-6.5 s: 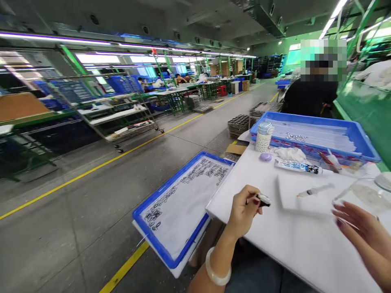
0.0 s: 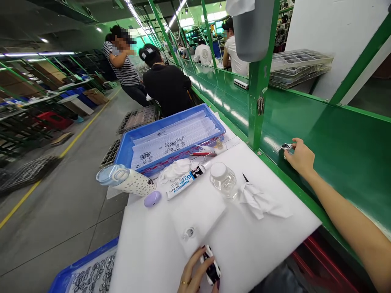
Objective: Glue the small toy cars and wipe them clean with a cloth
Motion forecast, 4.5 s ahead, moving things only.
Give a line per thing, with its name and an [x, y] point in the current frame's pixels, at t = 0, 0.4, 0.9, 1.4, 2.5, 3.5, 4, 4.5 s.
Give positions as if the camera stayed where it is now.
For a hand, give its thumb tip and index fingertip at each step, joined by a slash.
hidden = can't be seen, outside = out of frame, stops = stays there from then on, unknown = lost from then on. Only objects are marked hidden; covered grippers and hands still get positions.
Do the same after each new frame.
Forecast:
black and white toy car: [288, 147] [265, 161] [263, 166] stops
white wiping cloth: [263, 202] [263, 202] [260, 201] [248, 276] [238, 213] [223, 174] [220, 166] [248, 279]
small black trim piece: hidden hidden hidden hidden hidden hidden [96, 292] outside
right hand: [286, 150]/[292, 140] [273, 163]/[278, 153] [257, 182]/[256, 183] [248, 235]/[254, 233] [251, 169]/[258, 179] unknown

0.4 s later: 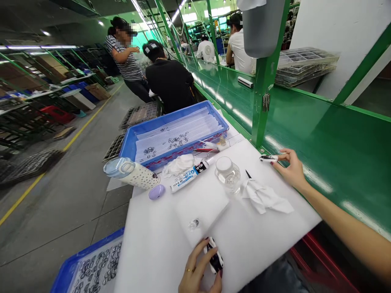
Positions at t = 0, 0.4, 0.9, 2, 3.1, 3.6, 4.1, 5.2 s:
white wiping cloth: [265, 197] [263, 196] [252, 263] [247, 200] [230, 167] [226, 160] [254, 264] outside
small black trim piece: hidden hidden hidden hidden hidden [101, 280] outside outside
left hand: [211, 269]/[215, 251] [212, 268]/[216, 250] [228, 274]/[227, 247] outside [120, 267]/[116, 267] [103, 276]/[103, 277] outside outside/[205, 289]
right hand: [275, 161]/[281, 151] [260, 178]/[259, 180] [252, 226]/[258, 225] [260, 161]/[265, 171] unknown

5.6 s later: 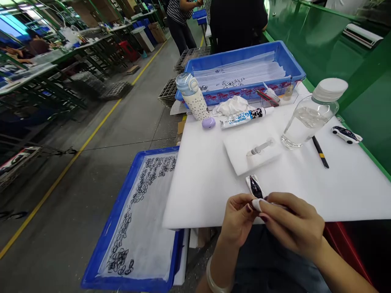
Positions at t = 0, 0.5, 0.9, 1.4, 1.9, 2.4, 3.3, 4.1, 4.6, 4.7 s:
black and white toy car: [255, 187] [255, 187] [255, 189] [254, 187] [255, 188] [255, 187] [261, 200] stops
white wiping cloth: [259, 204] [259, 206] [269, 187] [268, 190] [265, 188] [265, 187] [281, 198] [274, 204] [269, 202] [268, 201]
small black trim piece: [252, 206] [254, 202] [253, 192] hidden hidden hidden hidden hidden hidden hidden
left hand: [253, 207]/[253, 201] [258, 207]/[256, 201] [252, 195]/[253, 190] [257, 194]/[256, 186] [255, 193]/[253, 183] [255, 193]/[253, 184] [266, 206]/[259, 190] [261, 201]/[259, 192] stops
right hand: [268, 209]/[258, 206] [274, 215]/[266, 211] [272, 187]/[268, 188] [264, 188]/[263, 188] [263, 188]/[262, 188] [263, 188]/[262, 188] [281, 201]/[275, 199] [277, 206]/[272, 204] [271, 205]/[267, 202] [272, 204]/[268, 201]

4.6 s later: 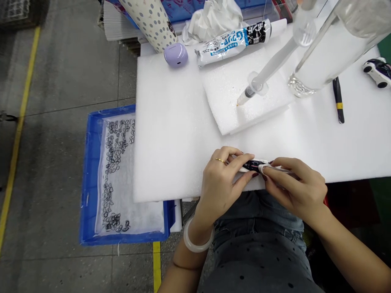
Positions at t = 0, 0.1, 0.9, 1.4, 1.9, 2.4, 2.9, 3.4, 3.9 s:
black and white toy car: [255, 166] [253, 166] [255, 167] [254, 166] [252, 167] outside outside outside hidden
black and white toy car: [378, 72] [378, 72] [378, 72] [378, 72] [378, 72] [378, 72] outside [258, 176] [267, 164]
clear glue syringe: [268, 73] [268, 73] [268, 73] [268, 73] [268, 73] [268, 73] [268, 73] [263, 88] hidden
white wiping cloth: [263, 168] [263, 167] [281, 160] [308, 135] stops
left hand: [252, 169]/[252, 156] [252, 169]/[252, 156] [250, 169]/[253, 156] [249, 169]/[252, 156] [254, 178]/[243, 145] [242, 166]/[244, 159] [244, 168]/[245, 159] [255, 187]/[263, 165] [284, 171]/[268, 155]
right hand: [268, 172]/[263, 170] [269, 171]/[265, 168] [283, 166]/[279, 157] [265, 174]/[261, 170] [260, 174]/[257, 162] outside [381, 82]/outside [254, 120]/[256, 106] unknown

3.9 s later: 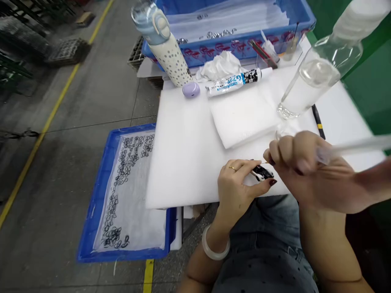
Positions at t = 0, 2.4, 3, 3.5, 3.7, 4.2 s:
black and white toy car: [262, 173] [252, 164] stops
clear glue syringe: [327, 152] [269, 127] stops
white wiping cloth: [287, 130] hidden hidden [385, 174] [361, 179] [380, 185]
left hand: [276, 178]/[263, 165] [191, 198]/[190, 184] unknown

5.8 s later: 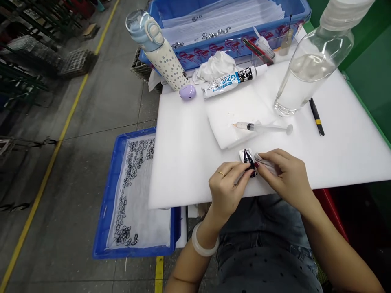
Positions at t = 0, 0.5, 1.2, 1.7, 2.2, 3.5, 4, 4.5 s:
black and white toy car: [248, 162] [248, 162] [248, 162] [250, 170] [249, 169] outside outside hidden
white wiping cloth: [264, 162] [263, 161] [263, 162] [274, 170] [271, 168] [312, 137] stops
left hand: [250, 168]/[252, 164] [248, 168]/[247, 158] [248, 169]/[248, 154] [259, 177]/[254, 157] [251, 173]/[252, 158] [237, 170]/[245, 163] [242, 179]/[252, 173] [258, 211]/[267, 213]
right hand: [260, 162]/[256, 158] [259, 161]/[254, 160] [253, 163]/[257, 161] [264, 168]/[262, 166] [261, 168]/[262, 168] outside unknown

